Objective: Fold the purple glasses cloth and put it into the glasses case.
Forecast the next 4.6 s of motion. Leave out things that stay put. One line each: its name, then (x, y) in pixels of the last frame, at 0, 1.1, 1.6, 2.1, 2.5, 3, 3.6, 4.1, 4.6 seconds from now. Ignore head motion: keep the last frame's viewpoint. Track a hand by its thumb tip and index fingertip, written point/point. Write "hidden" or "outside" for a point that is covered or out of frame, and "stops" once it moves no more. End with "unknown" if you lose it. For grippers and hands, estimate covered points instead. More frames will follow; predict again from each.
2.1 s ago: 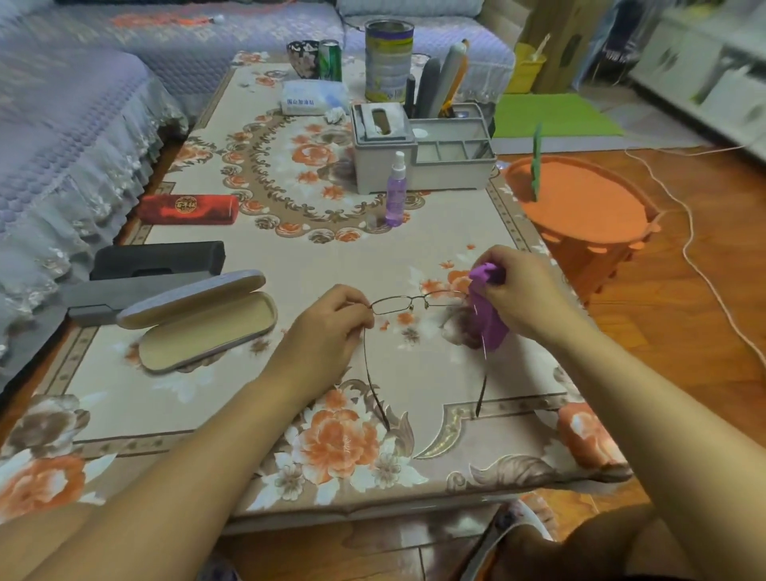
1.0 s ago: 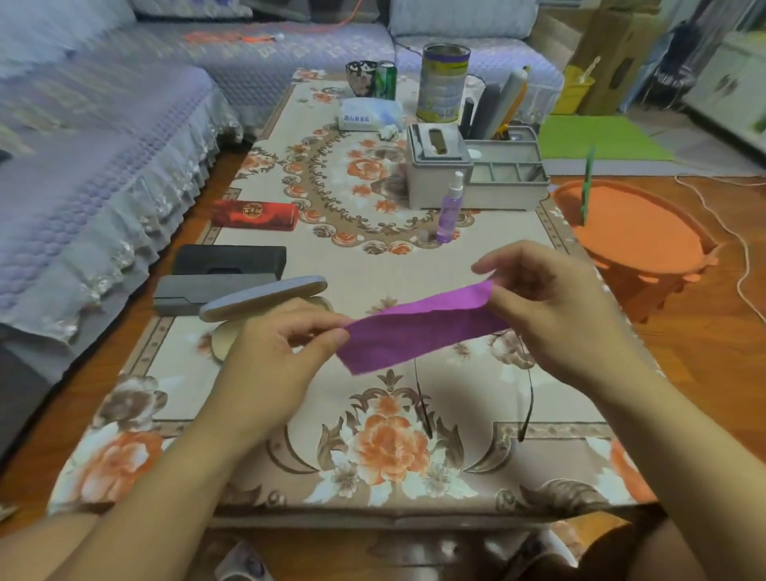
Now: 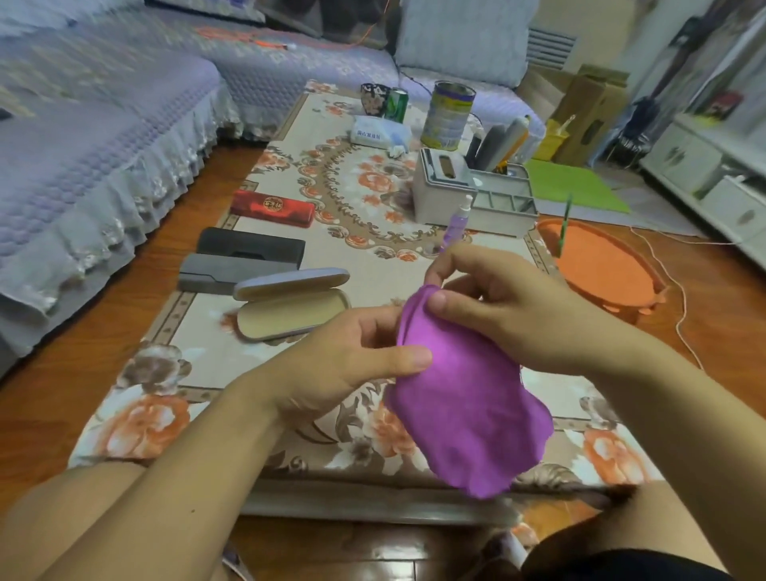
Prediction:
purple glasses cloth: (464, 395) (411, 351) (432, 353) (414, 336) (420, 335) (389, 345) (311, 358) (296, 311) (294, 315)
left hand: (431, 355)/(440, 343) (352, 333)/(360, 282) (339, 311)/(375, 306) (358, 335)/(359, 298) (351, 324)/(363, 292) (307, 332)/(344, 326) (217, 366)/(248, 345) (249, 318)/(261, 307) (254, 330)/(255, 332)
right hand: (425, 295)/(427, 298) (482, 361)/(478, 356) (506, 331)/(495, 327) (467, 349)/(475, 306) (481, 341)/(478, 325) (478, 347)/(456, 350) (398, 360)/(366, 351) (345, 296)/(333, 296) (343, 303)/(345, 305)

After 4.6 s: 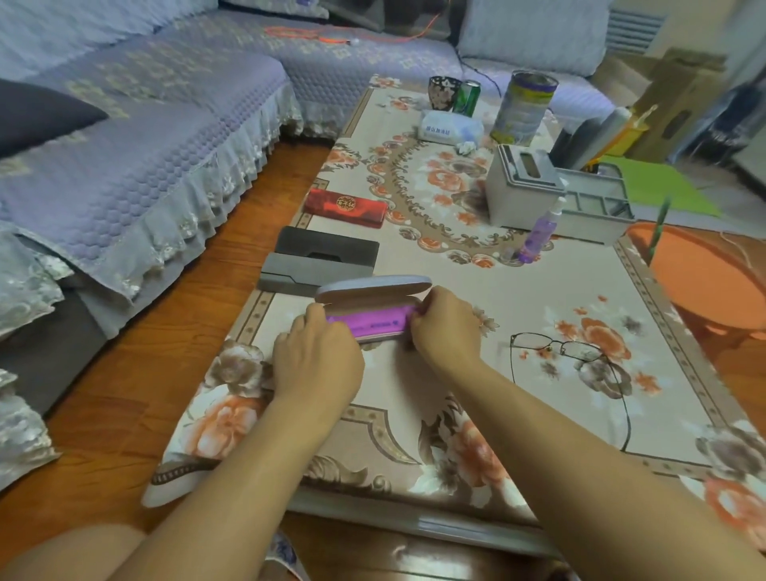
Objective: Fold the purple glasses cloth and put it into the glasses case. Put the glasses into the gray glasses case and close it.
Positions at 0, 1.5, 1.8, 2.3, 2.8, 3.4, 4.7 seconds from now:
purple glasses cloth: (371, 322) (367, 327) (367, 327) (367, 327) (367, 327) (367, 327) (398, 321)
thin dark wire-frame glasses: (559, 347) (579, 396) (556, 379) (391, 324) (348, 319) (363, 311) (394, 309)
blue-gray oval glasses case: (373, 305) (373, 305) (373, 305) (373, 305) (362, 311) (367, 309) (392, 304)
left hand: (335, 337)/(333, 339) (561, 386)/(572, 401) (544, 387)/(550, 402) (407, 349)/(428, 340) (306, 320)/(304, 294) (349, 341)/(336, 299) (396, 357)/(363, 275)
right hand: (422, 312)/(423, 314) (574, 375)/(559, 371) (553, 394)/(544, 364) (403, 342)/(396, 336) (389, 312)/(377, 308) (405, 301)/(393, 300) (463, 342)/(449, 310)

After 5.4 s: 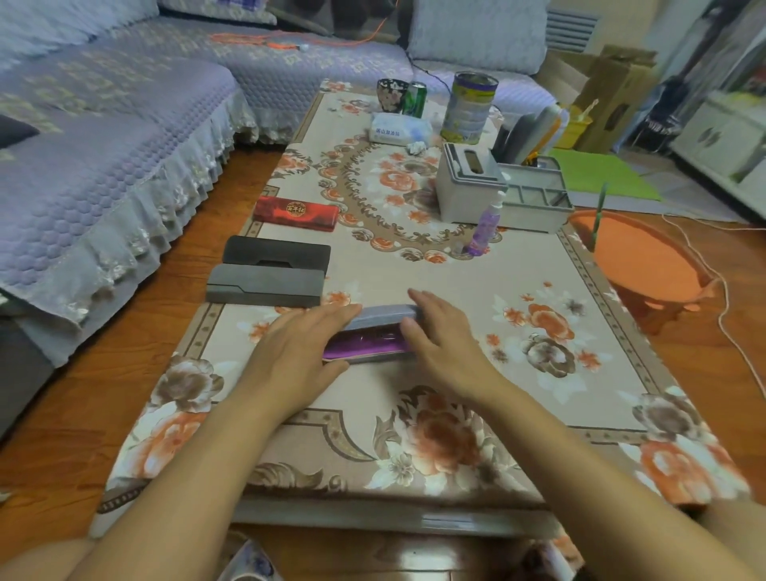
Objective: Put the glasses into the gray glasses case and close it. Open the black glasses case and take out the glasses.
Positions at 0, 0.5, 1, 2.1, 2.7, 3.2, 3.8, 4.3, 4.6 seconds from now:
purple glasses cloth: (365, 344) hidden hidden (327, 279) hidden hidden hidden hidden hidden
blue-gray oval glasses case: (369, 332) (364, 338) (365, 320) (369, 315) (363, 307) (345, 272) (282, 227) stops
black rectangular glasses case: (276, 254) (276, 254) (276, 254) (276, 254) (276, 254) (276, 254) (276, 254) (260, 252) (267, 254)
left hand: (345, 359)/(354, 301) (264, 343)/(277, 297) (235, 275)/(217, 245) (347, 285)/(322, 269) (340, 285)/(295, 245) (313, 259)/(293, 225) (230, 269)/(229, 249) (230, 270)/(222, 248) (230, 270)/(220, 248)
right hand: (405, 315)/(409, 287) (393, 356)/(380, 309) (385, 338)/(369, 298) (375, 300)/(355, 282) (366, 295)/(350, 271) (347, 285)/(339, 244) (290, 229)/(285, 220) (265, 257)/(266, 236) (283, 258)/(264, 235)

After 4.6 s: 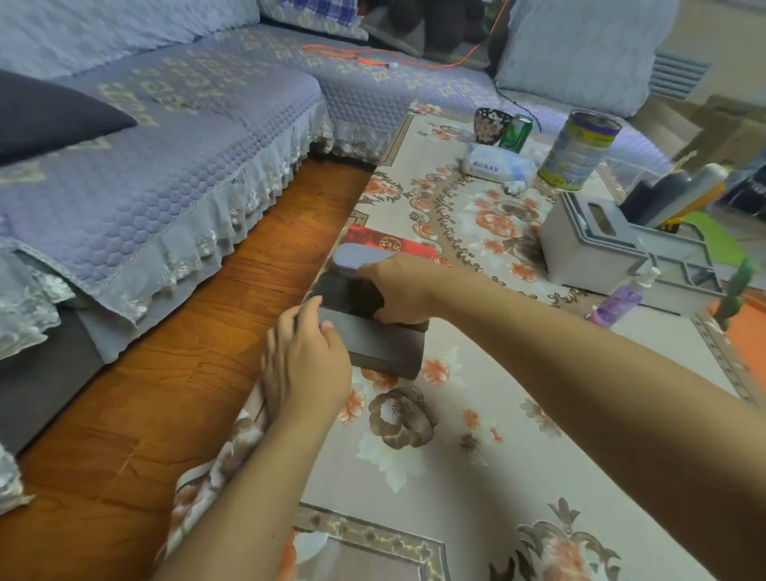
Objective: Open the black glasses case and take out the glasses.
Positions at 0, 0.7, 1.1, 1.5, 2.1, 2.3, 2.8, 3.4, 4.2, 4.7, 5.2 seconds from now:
black rectangular glasses case: (357, 298) outside outside (530, 505) (410, 397) (410, 396) (406, 393) (434, 419) (420, 418) stops
gray-brown framed glasses: hidden hidden outside (521, 528) (412, 412) (412, 412) (409, 413) (559, 479) outside outside outside
light blue glasses cloth: hidden hidden outside (527, 548) (417, 434) stops
left hand: (321, 320)/(312, 290) outside/(682, 556) outside (520, 542)/(461, 407) (376, 419)/(339, 333) (382, 422)/(346, 339) (354, 433)/(338, 350) (446, 376)/(457, 371) (636, 490)/(650, 448) (620, 465)/(627, 472) (656, 514)/(656, 505)
right hand: (377, 310)/(358, 277) outside/(723, 564) outside (587, 426)/(564, 434) (484, 343)/(486, 321) (479, 383)/(467, 386) (480, 396)/(464, 392) (590, 436)/(587, 439) (764, 564)/(756, 534) outside outside

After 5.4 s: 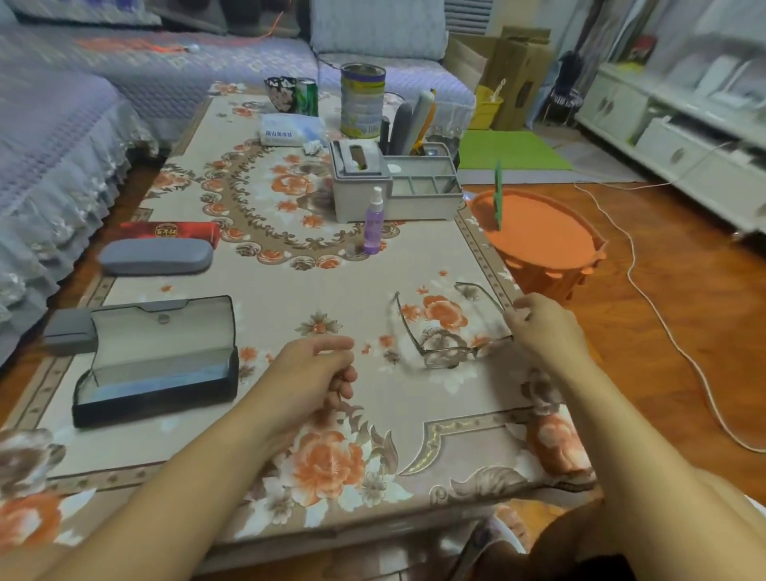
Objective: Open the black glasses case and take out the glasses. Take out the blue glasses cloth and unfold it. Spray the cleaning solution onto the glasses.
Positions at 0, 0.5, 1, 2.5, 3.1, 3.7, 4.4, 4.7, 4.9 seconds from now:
black rectangular glasses case: (159, 365) (156, 364) (154, 367) (143, 361) stops
gray-brown framed glasses: (468, 350) (338, 356) (338, 356) (338, 356) (338, 356) (448, 335) (360, 358) (342, 339) (299, 321)
light blue glasses cloth: (156, 382) (156, 382) (133, 365) (113, 310) (98, 381) (119, 395) (168, 372) stops
left hand: (346, 356)/(355, 343) (85, 389)/(109, 385) (79, 395)/(102, 381) (91, 320)/(76, 298) (42, 377)/(55, 368) (187, 376)/(226, 373) (292, 343)/(304, 335) (279, 333)/(289, 318) (241, 309)/(246, 295)
right hand: (510, 311)/(515, 303) (192, 352)/(179, 358) (163, 337)/(156, 347) (228, 244)/(206, 256) (240, 346)/(185, 359) (397, 355)/(410, 331) (430, 273)/(400, 298) (415, 278)/(385, 303) (375, 288)/(356, 309)

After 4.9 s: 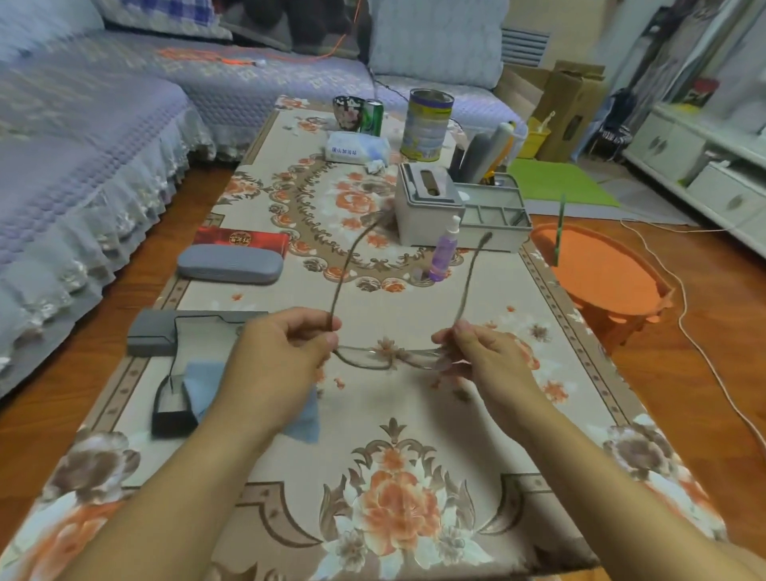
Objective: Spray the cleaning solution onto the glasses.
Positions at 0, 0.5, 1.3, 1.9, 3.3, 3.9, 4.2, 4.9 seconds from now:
gray-brown framed glasses: (396, 356) (365, 299) (561, 420) (526, 384) (628, 372) (614, 367) (619, 365) (526, 365)
purple spray bottle: (444, 253) (452, 247) (562, 465) (557, 440) (552, 391) (573, 380) (587, 373) (505, 420)
left hand: (332, 334)/(339, 321) (303, 307)/(309, 291) (375, 358)/(384, 341) (382, 351)/(388, 333) (423, 355)/(422, 342) (394, 341)/(396, 327) (398, 343)/(399, 327) (395, 360)/(399, 360)
right hand: (459, 323)/(436, 343) (440, 250)/(447, 243) (563, 354)/(537, 452) (536, 413)/(488, 328) (525, 394)/(550, 318) (548, 389)/(554, 317) (560, 376)/(592, 299) (489, 431)/(486, 341)

